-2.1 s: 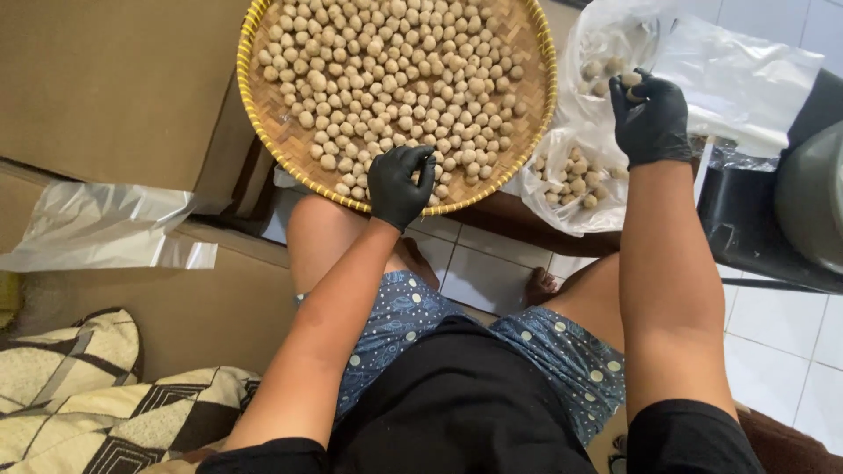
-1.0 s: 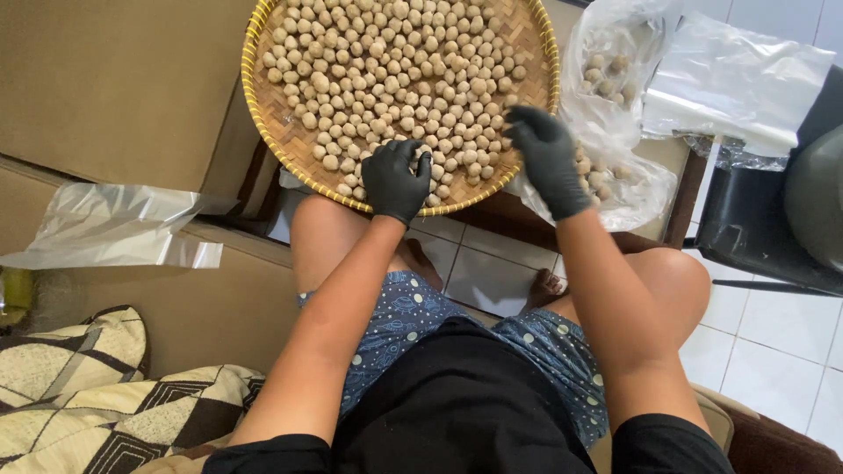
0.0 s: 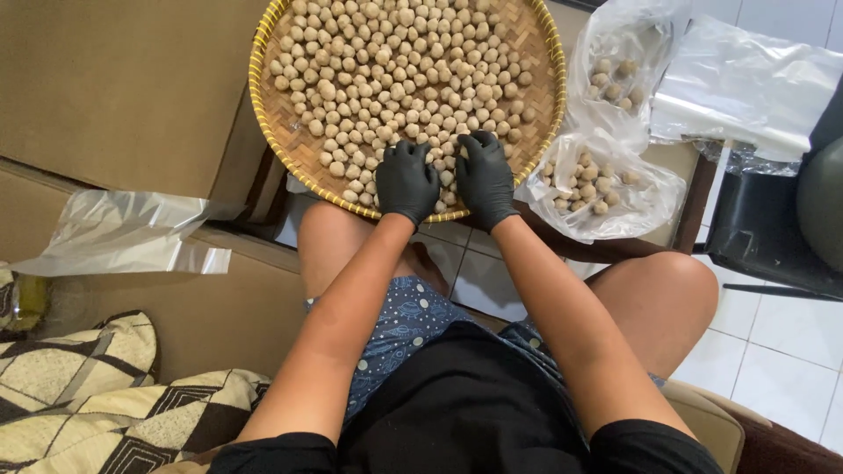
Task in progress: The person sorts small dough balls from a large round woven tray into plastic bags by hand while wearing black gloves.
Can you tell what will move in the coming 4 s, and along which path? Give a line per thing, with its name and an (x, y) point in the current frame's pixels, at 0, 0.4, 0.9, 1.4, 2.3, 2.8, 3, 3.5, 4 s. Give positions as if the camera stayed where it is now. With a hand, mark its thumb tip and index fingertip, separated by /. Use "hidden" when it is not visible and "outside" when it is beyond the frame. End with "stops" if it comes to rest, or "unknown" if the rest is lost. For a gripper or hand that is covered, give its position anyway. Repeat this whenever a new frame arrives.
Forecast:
small beige dough ball: hidden hidden (470, 158) (468, 161) (469, 163) (469, 162) (469, 163) (470, 162) (484, 147)
left hand: (430, 167)/(427, 151) (431, 154)/(426, 140) (447, 167)/(431, 161) (421, 159)/(424, 150) (400, 162)/(400, 133) (409, 164)/(409, 131) (412, 170)/(411, 125) (425, 158)/(416, 134) (421, 163)/(419, 135)
right hand: (462, 158)/(462, 139) (461, 159)/(464, 140) (460, 157)/(465, 147) (455, 161)/(465, 158) (456, 163)/(466, 162) (456, 164)/(466, 161) (456, 162)/(466, 160) (458, 161)/(466, 155) (475, 151)/(480, 134)

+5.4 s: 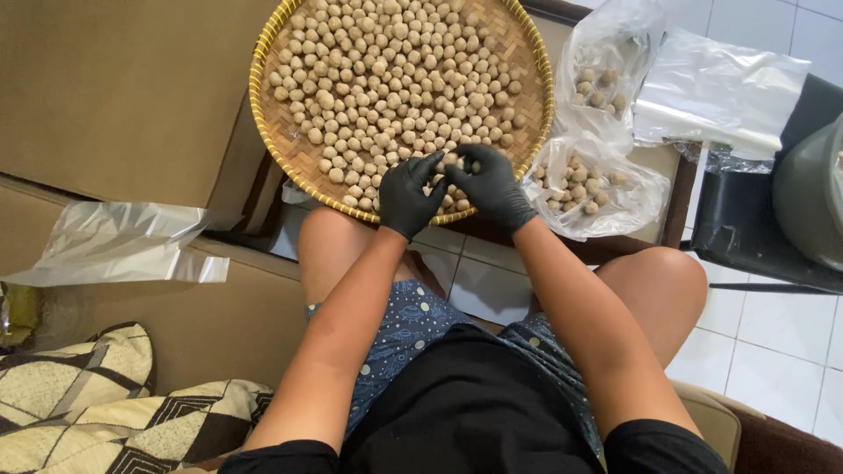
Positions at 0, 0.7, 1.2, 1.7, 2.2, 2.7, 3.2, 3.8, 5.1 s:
small beige dough ball: (452, 161) (635, 94) hidden hidden hidden hidden hidden hidden hidden
left hand: (447, 176)/(444, 154) (444, 170)/(444, 160) (444, 169)/(444, 159) (438, 174)/(427, 162) (445, 179)/(430, 156) (443, 182)/(434, 160) (429, 178)/(413, 155) (412, 192)/(404, 176) (404, 174)/(389, 153)
right hand: (447, 166)/(453, 151) (613, 76)/(623, 87) (646, 69)/(639, 73) (492, 158)/(487, 138) (469, 173)/(465, 160) (462, 183)/(464, 162) stops

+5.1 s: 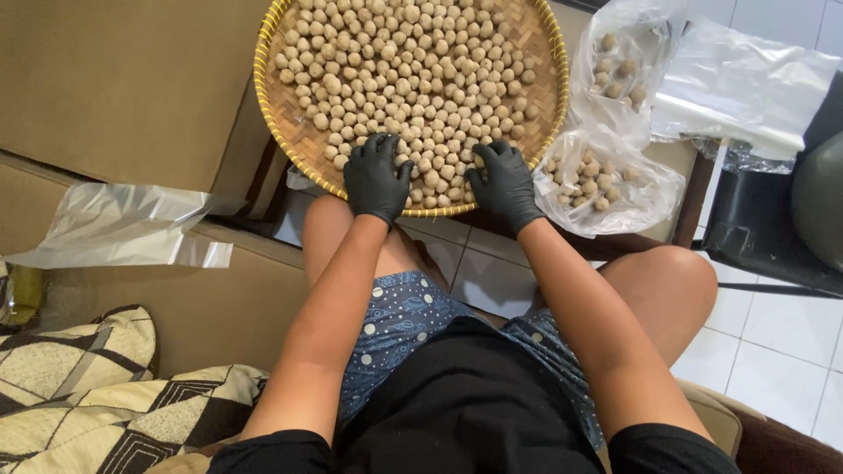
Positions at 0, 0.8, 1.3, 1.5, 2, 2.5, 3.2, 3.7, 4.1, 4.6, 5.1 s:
small beige dough ball: hidden hidden hidden hidden (449, 162) (451, 160) (452, 159) (452, 158) (455, 153) (474, 136) (628, 70)
left hand: (410, 164)/(395, 142) (403, 160)/(394, 142) (407, 160)/(395, 143) (409, 162)/(397, 144) (409, 166)/(399, 145) (406, 170)/(405, 147) (398, 160)/(403, 143) (420, 167)/(404, 155) (396, 156)/(398, 130) (416, 159)/(411, 147) (406, 156)/(412, 137)
right hand: (473, 174)/(476, 149) (444, 165)/(437, 147) (436, 176)/(435, 158) (434, 171)/(442, 156) (443, 172)/(446, 153) (443, 167)/(449, 151) (444, 163)/(451, 148) (444, 163)/(454, 151) (453, 158)/(454, 143) (473, 140)/(474, 122) (616, 73)/(627, 53)

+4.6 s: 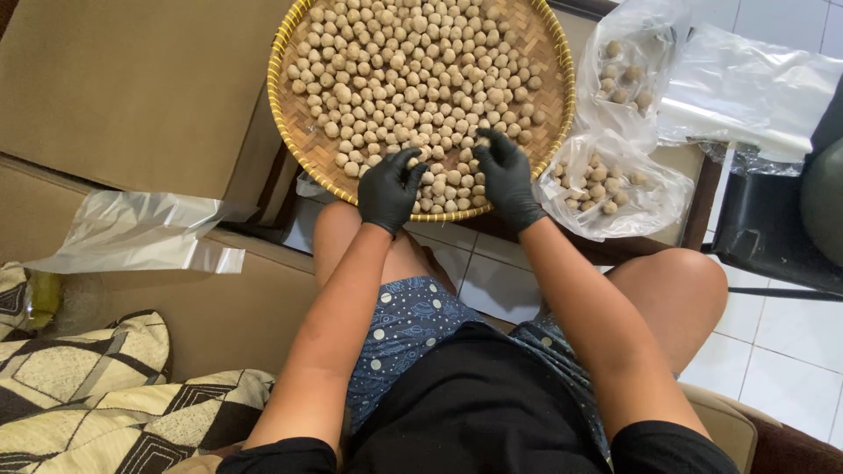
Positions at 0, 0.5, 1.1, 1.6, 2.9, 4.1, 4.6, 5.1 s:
small beige dough ball: (482, 142) (633, 76) hidden hidden hidden hidden hidden hidden
left hand: (425, 164)/(420, 153) (415, 162)/(421, 144) (407, 160)/(407, 135) (423, 177)/(410, 170) (430, 180)/(418, 159) (480, 153)/(478, 140) (486, 150)/(491, 148) (481, 151)/(481, 145)
right hand: (481, 146)/(481, 128) (621, 78)/(632, 59) (623, 103)/(627, 87) (419, 186)/(425, 171) (618, 180)/(634, 159) (619, 174)/(625, 165) (616, 175)/(620, 167) (625, 176)/(626, 170)

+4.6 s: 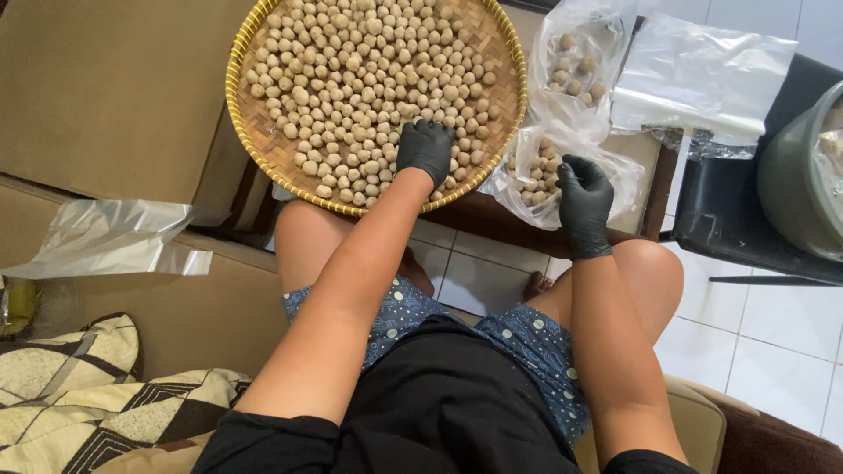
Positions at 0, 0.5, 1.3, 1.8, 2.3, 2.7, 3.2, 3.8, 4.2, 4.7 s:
pair of beige dough balls: hidden hidden hidden (417, 162) (423, 157) (469, 156) (501, 196) (573, 169) (554, 191) (549, 166)
left hand: (439, 146)/(444, 144) (436, 147)/(436, 142) (439, 179)/(429, 175) (426, 160)/(428, 150) (421, 142)/(436, 129) (466, 154)/(471, 135) (514, 209)/(509, 165) (430, 172)/(413, 143) (428, 181)/(411, 160) (429, 181)/(412, 164)
right hand: (563, 164)/(567, 157) (571, 165)/(572, 158) (569, 165)/(570, 158) (571, 167)/(571, 161) (570, 170)/(570, 163) (548, 168)/(528, 163) (524, 173)/(498, 162) (578, 141)/(561, 135) (552, 176)/(549, 158) (551, 174)/(547, 152)

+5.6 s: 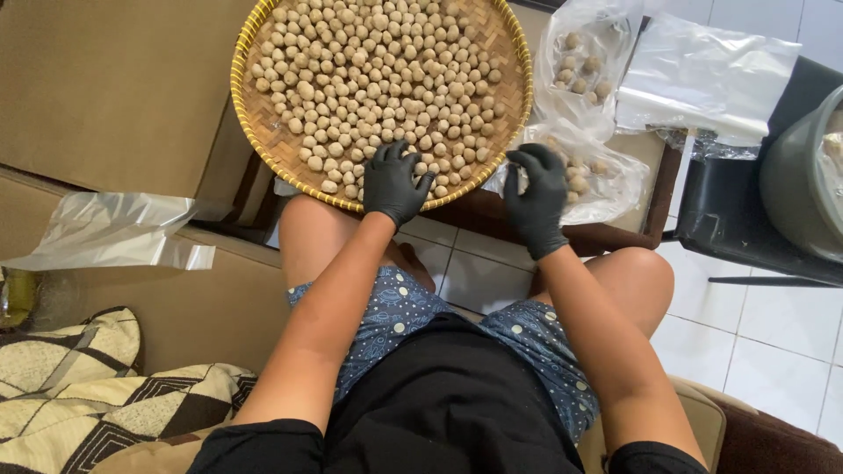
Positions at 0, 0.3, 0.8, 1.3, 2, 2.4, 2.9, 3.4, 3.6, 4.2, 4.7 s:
small beige dough ball: hidden hidden hidden hidden (385, 110) (354, 106) (316, 101) (358, 111) (369, 105) (399, 141) (406, 155)
left hand: (431, 174)/(418, 164) (428, 174)/(416, 159) (419, 142)/(419, 119) (412, 119)/(412, 110) (382, 111)/(389, 93) (357, 108)/(360, 99) (314, 103)/(310, 87) (374, 111)/(347, 108) (376, 112)/(362, 99) (406, 147)/(400, 132) (411, 162)/(407, 146)
right hand: (513, 167)/(509, 156) (436, 172)/(431, 157) (426, 179)/(434, 145) (425, 177)/(434, 143) (423, 173)/(432, 141) (423, 174)/(431, 141) (423, 175)/(431, 143) (424, 173)/(430, 143) (424, 173)/(429, 144) (426, 177)/(430, 146) (405, 172)/(401, 147)

